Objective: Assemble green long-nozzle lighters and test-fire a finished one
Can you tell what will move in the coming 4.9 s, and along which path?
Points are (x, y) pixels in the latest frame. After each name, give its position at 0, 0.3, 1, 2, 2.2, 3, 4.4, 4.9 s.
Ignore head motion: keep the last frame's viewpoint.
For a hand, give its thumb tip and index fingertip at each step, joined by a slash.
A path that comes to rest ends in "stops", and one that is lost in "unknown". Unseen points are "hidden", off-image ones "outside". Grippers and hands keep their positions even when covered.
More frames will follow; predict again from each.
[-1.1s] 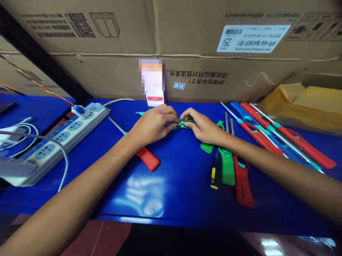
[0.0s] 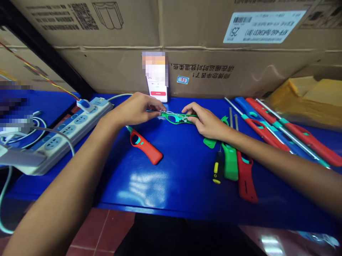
left hand: (161, 114)/(166, 113) (166, 116)/(170, 116) (165, 115)/(166, 114) (166, 113)/(168, 113) (167, 113)/(170, 115) (168, 114)/(168, 116) (169, 114)/(173, 115) (169, 115)/(172, 118)
right hand: (188, 118)/(183, 114) (187, 119)/(182, 116) (189, 118)/(173, 114) (189, 121)/(170, 116) (190, 121)/(170, 114) (188, 118)/(178, 109) (189, 118)/(175, 115) (191, 118)/(174, 116)

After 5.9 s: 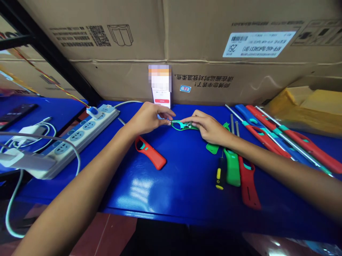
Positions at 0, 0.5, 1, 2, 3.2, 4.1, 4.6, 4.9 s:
left hand: (172, 123)/(176, 117) (171, 124)/(171, 126) (170, 125)/(173, 123) (170, 126)/(172, 126) (166, 125)/(171, 125) stops
right hand: (193, 124)/(179, 123) (193, 125)/(179, 125) (194, 124)/(185, 120) (193, 124)/(191, 126) stops

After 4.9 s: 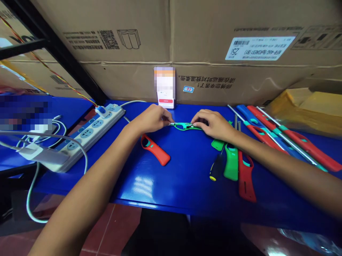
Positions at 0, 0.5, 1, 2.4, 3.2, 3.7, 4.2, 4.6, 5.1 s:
green lighter shell cover: (219, 143) (219, 143) (219, 143) (219, 143) (219, 143) (220, 136) (195, 114) (187, 115) (195, 103)
left hand: (168, 123)/(174, 125) (170, 123)/(174, 124) (171, 123)/(175, 122) (174, 123)/(173, 121) (180, 124)/(184, 124) (172, 116)/(177, 118) (184, 118)/(188, 112) (176, 113)/(179, 112) (185, 113)/(186, 114)
right hand: (195, 124)/(194, 126) (193, 124)/(192, 127) (192, 125)/(191, 127) (192, 125)/(189, 127) (196, 117)/(192, 119) (215, 131)/(218, 134) (201, 111)/(200, 110) (198, 117)/(195, 107) (197, 109)/(192, 97)

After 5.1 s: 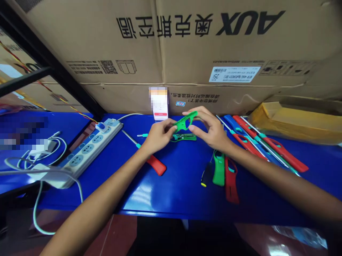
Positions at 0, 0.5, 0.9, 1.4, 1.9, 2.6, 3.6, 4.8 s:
green lighter shell cover: (185, 122) (183, 121) (186, 131) (185, 128) (182, 131) (183, 129) (180, 134) (180, 137)
left hand: (177, 128)/(179, 128) (187, 138)/(184, 141) (179, 137)/(180, 127) (175, 133)/(175, 125) (175, 136)/(175, 128) (175, 134)/(176, 127) (168, 139)/(170, 134) (162, 139)/(163, 138)
right hand: (186, 128)/(182, 118) (181, 135)/(176, 121) (187, 136)/(180, 129) (187, 131)/(182, 125) (185, 134)/(182, 128) (187, 133)/(184, 127) (188, 138)/(187, 134) (186, 141)/(183, 136)

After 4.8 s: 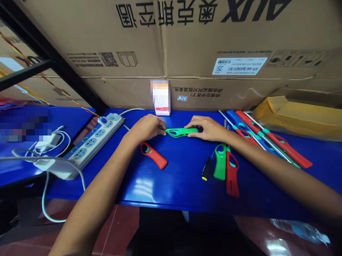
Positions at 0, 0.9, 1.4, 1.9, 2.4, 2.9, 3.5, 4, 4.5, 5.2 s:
green long-nozzle lighter body: (178, 134) (180, 136) (180, 135) (180, 135) (180, 133) (180, 134) (180, 135) (180, 135) (181, 134) (185, 126)
green lighter shell cover: (181, 132) (182, 133) (182, 133) (182, 133) (182, 131) (182, 132) (182, 133) (182, 134) (183, 133) (187, 125)
left hand: (163, 133)/(164, 133) (163, 134)/(163, 135) (174, 137)/(174, 134) (174, 137)/(172, 134) (174, 138)/(173, 134) (166, 135)/(168, 133) (169, 137)/(169, 134) (165, 135)/(169, 135) (166, 134)/(168, 134) (171, 123)/(170, 124)
right hand: (188, 136)/(184, 131) (187, 138)/(185, 132) (188, 137)/(185, 133) (186, 136)/(186, 132) (186, 130)/(184, 128) (186, 135)/(182, 132) (186, 135)/(184, 132) (187, 136)/(185, 134) (187, 136)/(186, 133) (188, 127)/(191, 130)

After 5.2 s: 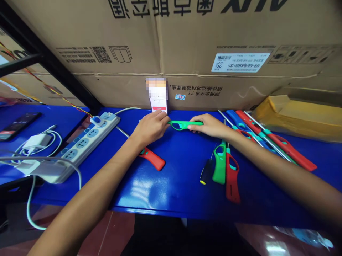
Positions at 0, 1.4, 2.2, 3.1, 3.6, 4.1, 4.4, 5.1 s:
left hand: (168, 123)/(168, 123) (170, 128)/(170, 127) (180, 131)/(178, 128) (183, 130)/(179, 133) (182, 131)/(182, 128) (181, 130)/(181, 126) (180, 130)/(181, 126) (178, 136)/(177, 132)
right hand: (186, 127)/(190, 130) (188, 128)/(188, 127) (188, 128)/(183, 128) (189, 130)/(181, 129) (187, 128)/(182, 129) (186, 128)/(180, 127) stops

